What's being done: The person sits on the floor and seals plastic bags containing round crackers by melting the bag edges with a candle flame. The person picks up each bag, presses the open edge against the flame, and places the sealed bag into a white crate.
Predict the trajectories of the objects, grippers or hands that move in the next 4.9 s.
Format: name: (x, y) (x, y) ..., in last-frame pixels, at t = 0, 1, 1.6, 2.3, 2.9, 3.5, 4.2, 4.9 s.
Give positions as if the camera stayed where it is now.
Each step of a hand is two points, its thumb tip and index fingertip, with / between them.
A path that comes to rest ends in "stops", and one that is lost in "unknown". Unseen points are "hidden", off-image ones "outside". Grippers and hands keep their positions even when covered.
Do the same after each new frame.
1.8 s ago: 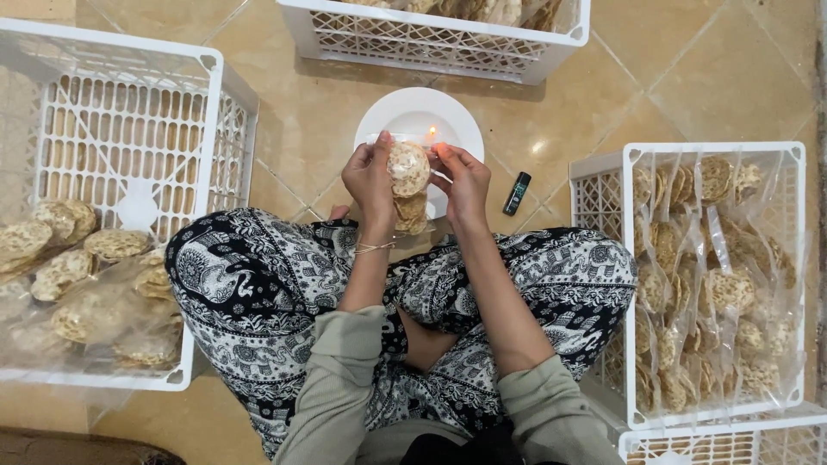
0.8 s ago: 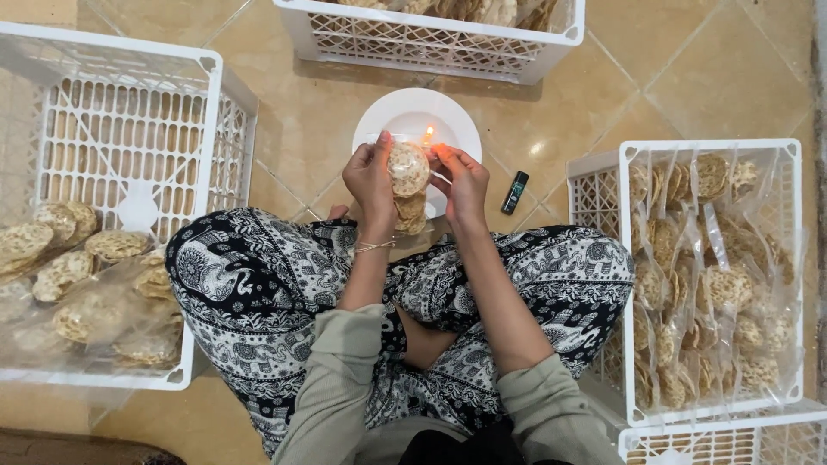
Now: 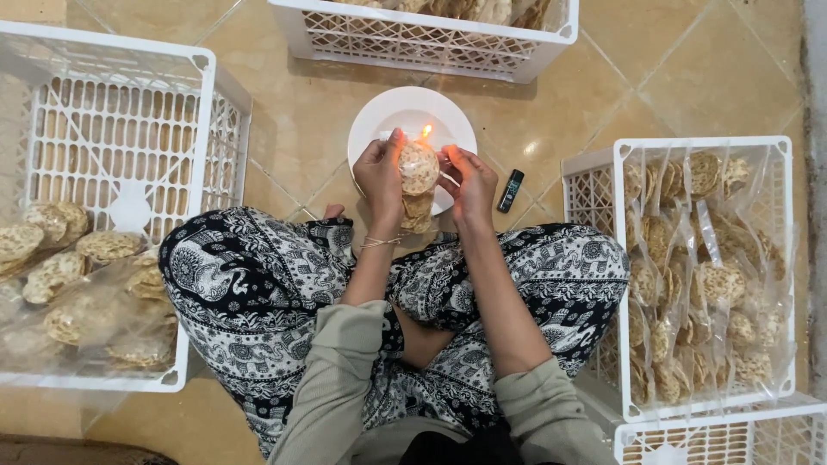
clear bag of round crackers: (417, 180) (412, 177) (394, 183) (405, 221) (410, 224) (418, 230) (426, 231) (409, 216)
left hand: (400, 132)/(402, 155) (389, 130)/(395, 154) (367, 135)/(378, 156) (387, 180)/(396, 188) (396, 187)/(404, 196) (411, 190)/(416, 197) (422, 193)/(426, 199) (394, 170)/(401, 178)
right hand: (452, 147)/(446, 149) (446, 144)/(440, 147) (428, 150)/(426, 153) (455, 209)/(458, 191) (447, 208)/(448, 199) (441, 207)/(441, 200) (439, 204)/(438, 203) (434, 187)/(432, 183)

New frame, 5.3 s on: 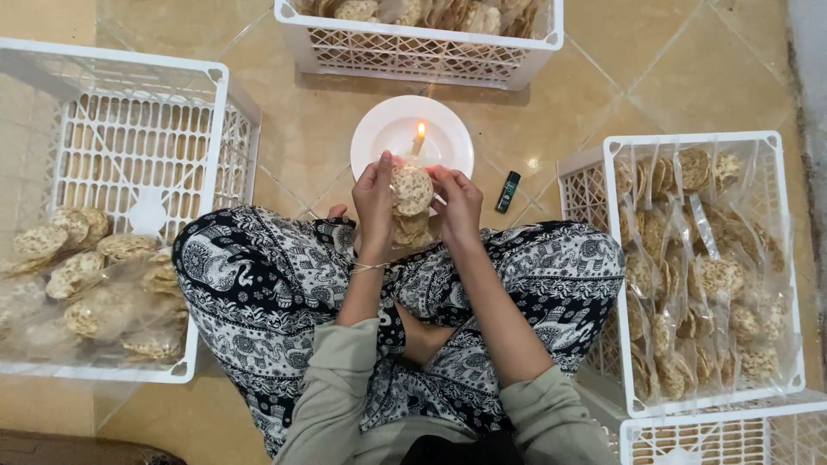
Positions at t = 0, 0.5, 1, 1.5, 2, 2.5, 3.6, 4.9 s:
clear bag of round crackers: (412, 199) (410, 183) (411, 180) (414, 179) (419, 179) (424, 179) (436, 183) (431, 180)
left hand: (393, 155)/(404, 163) (389, 146)/(390, 148) (391, 141)/(393, 145) (395, 139)/(398, 143) (399, 139)/(404, 143) (405, 140)/(408, 143) (422, 144)/(421, 146) (414, 143)/(414, 144)
right hand: (436, 170)/(434, 174) (435, 153)/(432, 159) (439, 149)/(436, 155) (445, 149)/(441, 155) (449, 150)/(446, 156) (454, 152)/(451, 158) (469, 160)/(465, 165) (461, 151)/(460, 160)

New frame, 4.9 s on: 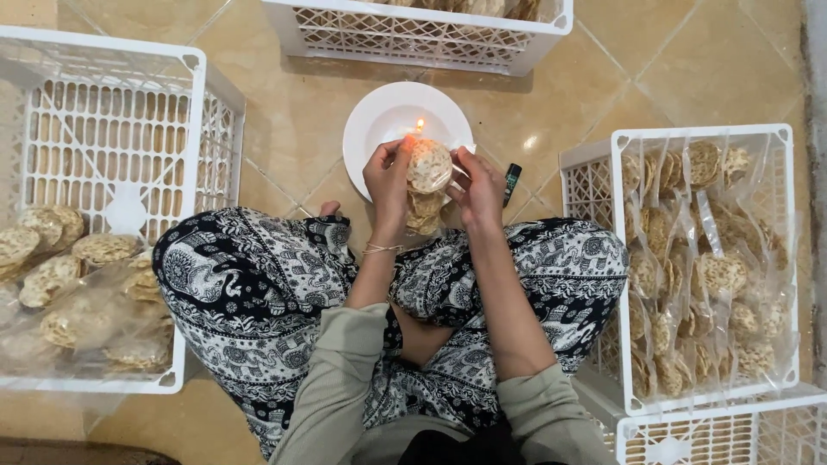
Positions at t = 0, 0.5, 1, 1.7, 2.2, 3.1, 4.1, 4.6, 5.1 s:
clear bag of round crackers: (428, 180) (418, 177) (409, 176) (422, 206) (423, 214) (427, 219) (433, 225) (621, 262) outside
left hand: (409, 140)/(409, 140) (396, 134)/(402, 141) (383, 136)/(389, 141) (418, 175)/(416, 175) (426, 185)/(422, 185) (435, 188)/(430, 187) (439, 202)/(438, 196) (648, 242)/(642, 238) (784, 210)/(790, 200)
right hand: (459, 148)/(459, 158) (449, 142)/(446, 151) (439, 139)/(436, 148) (439, 184)/(444, 179) (436, 194)/(442, 177) (439, 183)/(436, 185) (437, 187)/(434, 193) (599, 266)/(636, 223) outside

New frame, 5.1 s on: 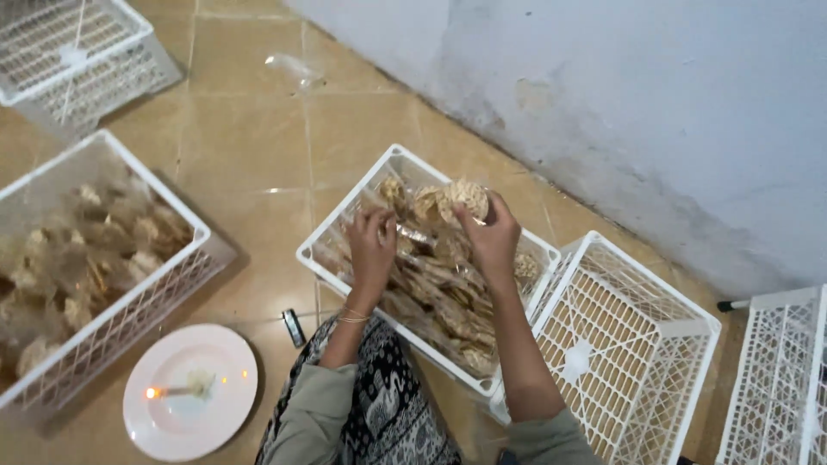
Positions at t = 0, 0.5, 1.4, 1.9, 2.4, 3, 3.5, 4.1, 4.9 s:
clear bag of round crackers: (463, 204) (418, 170) (411, 181) (407, 181) (403, 186) (413, 187) stops
empty white plastic crate: (611, 355) (611, 355) (611, 355) (611, 355) (611, 355) (611, 355) (611, 355) (608, 358) (726, 363)
left hand: (394, 220)/(393, 212) (407, 227)/(404, 211) (407, 227)/(404, 211) (400, 210)/(402, 207) (404, 228)/(401, 204) (415, 259)/(405, 233) (514, 352)/(512, 349) (520, 385)/(509, 351) (546, 339)/(499, 295)
right hand: (454, 207)/(481, 190) (414, 169)/(427, 155) (412, 182)/(417, 172) (408, 184)/(415, 172) (403, 194)/(411, 177) (445, 292)/(438, 271) (570, 422)/(566, 434) (550, 420)/(544, 417) outside

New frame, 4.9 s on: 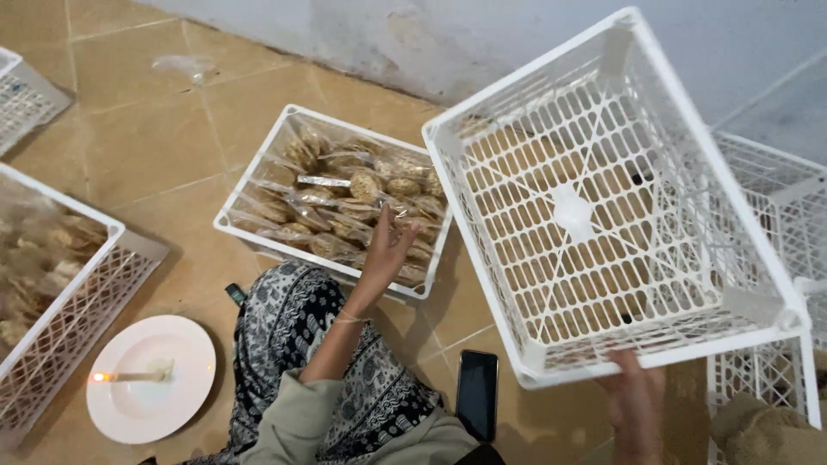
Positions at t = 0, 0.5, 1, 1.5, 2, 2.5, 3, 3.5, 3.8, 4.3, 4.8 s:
empty white plastic crate: (601, 207) (409, 156) (339, 183) (349, 184) (337, 179) (343, 180) stops
left hand: (419, 220)/(385, 204) (192, 198)/(184, 172) (242, 214)/(164, 201) (245, 208)/(170, 191) (230, 198)/(146, 178) (255, 184)/(206, 151) (243, 173)/(201, 146) (77, 410)/(73, 392) outside outside outside
right hand: (607, 349)/(621, 333) (516, 238)/(507, 235) (437, 189)/(451, 203) (453, 205)/(462, 221) (429, 197)/(451, 185) (442, 192)/(465, 150) (444, 194)/(469, 150) (288, 270)/(265, 231) outside outside outside

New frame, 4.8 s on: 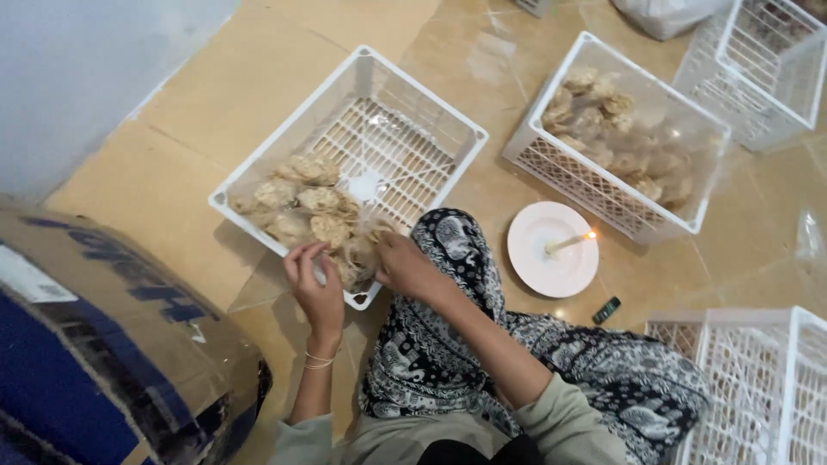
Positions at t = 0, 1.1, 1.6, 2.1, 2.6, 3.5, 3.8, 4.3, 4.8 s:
clear bag of round crackers: (375, 238) (623, 339) (661, 374) (619, 319) (594, 299) (571, 304) stops
left hand: (324, 255)/(330, 245) (575, 292)/(585, 280) (619, 336)/(648, 317) (593, 308)/(594, 304) (594, 294)/(596, 253) (563, 275)/(559, 276) (557, 270)/(555, 274) (557, 269)/(559, 261) (553, 280)/(559, 273)
right hand: (382, 273)/(378, 259) (628, 319)/(630, 318) (673, 352)/(672, 348) (639, 321)/(639, 314) (592, 293)/(591, 291) (592, 296)/(587, 295) (586, 293)/(589, 293) (595, 298)/(594, 293) (582, 298)/(588, 288)

